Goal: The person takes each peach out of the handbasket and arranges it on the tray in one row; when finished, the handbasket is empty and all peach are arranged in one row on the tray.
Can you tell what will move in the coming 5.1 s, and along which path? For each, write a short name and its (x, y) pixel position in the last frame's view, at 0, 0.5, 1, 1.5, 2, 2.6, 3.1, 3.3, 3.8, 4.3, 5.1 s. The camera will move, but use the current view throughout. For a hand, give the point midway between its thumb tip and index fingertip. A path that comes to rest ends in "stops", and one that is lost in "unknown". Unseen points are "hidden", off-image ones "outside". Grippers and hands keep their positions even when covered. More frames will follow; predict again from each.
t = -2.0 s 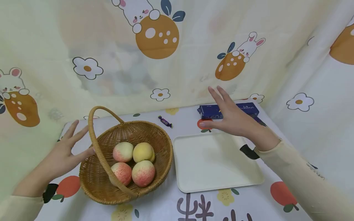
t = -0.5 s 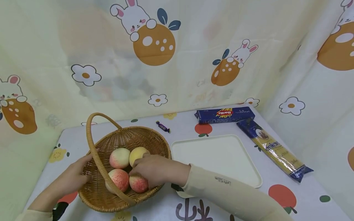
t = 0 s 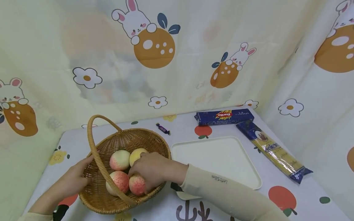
red-blushed peach: (139, 184) (150, 158) (180, 139) (183, 158) stops
yellow peach: (139, 158) (139, 158) (139, 158) (139, 158) (139, 158) (139, 158) (139, 158) (138, 164) (139, 165) (140, 167) (160, 133)
right hand: (144, 183) (156, 154) (185, 135) (186, 151) (189, 157) (170, 129) (143, 152) (141, 156) (143, 163) (147, 163) (166, 132)

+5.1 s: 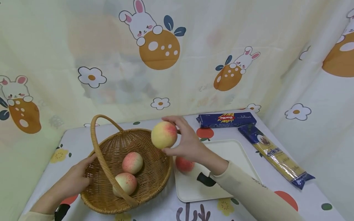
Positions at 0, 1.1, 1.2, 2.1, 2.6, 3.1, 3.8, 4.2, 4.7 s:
yellow peach: (164, 135) (202, 159) stops
pink and cream peach: (125, 185) (125, 185) (125, 185) (125, 185) (125, 185) (127, 190) (132, 189) (151, 159) (205, 136)
right hand: (169, 134) (205, 158) (205, 159) (152, 151) (132, 181) (136, 187) (138, 188) (157, 160) (207, 136)

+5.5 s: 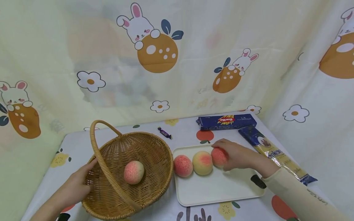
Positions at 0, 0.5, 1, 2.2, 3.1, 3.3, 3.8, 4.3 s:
pink and cream peach: (134, 173) (134, 173) (134, 173) (134, 173) (138, 175) (137, 176) (140, 164) (188, 141)
right hand: (223, 155) (226, 157) (224, 159) (139, 170) (143, 174) (142, 176) (147, 163) (194, 138)

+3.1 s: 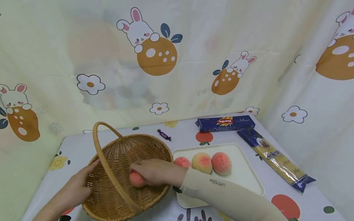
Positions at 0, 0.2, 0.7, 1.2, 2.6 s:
pink and cream peach: (139, 176) (138, 177) (141, 165) (188, 142) (243, 160)
right hand: (143, 176) (142, 177) (147, 164) (193, 139) (242, 156)

